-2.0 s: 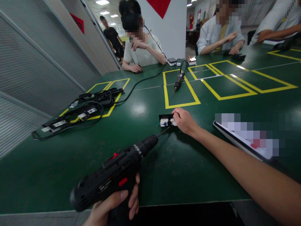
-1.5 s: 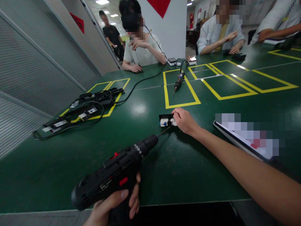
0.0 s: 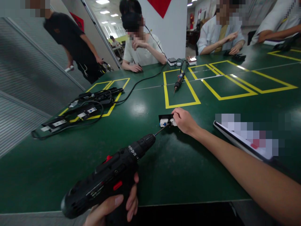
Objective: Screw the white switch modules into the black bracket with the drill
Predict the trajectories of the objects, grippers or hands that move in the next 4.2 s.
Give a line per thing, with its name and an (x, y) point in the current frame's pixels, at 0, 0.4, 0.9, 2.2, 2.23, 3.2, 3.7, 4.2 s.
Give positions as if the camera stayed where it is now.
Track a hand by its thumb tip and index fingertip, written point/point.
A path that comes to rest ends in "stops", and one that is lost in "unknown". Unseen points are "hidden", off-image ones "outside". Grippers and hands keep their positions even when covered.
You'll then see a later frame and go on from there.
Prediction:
left hand: (122, 196)/(136, 179) (122, 192)/(136, 178) (122, 192)/(135, 179) (124, 192)/(138, 179) (124, 192)/(138, 178) (123, 193)/(138, 179) (126, 190)/(138, 178) (122, 192)/(136, 176)

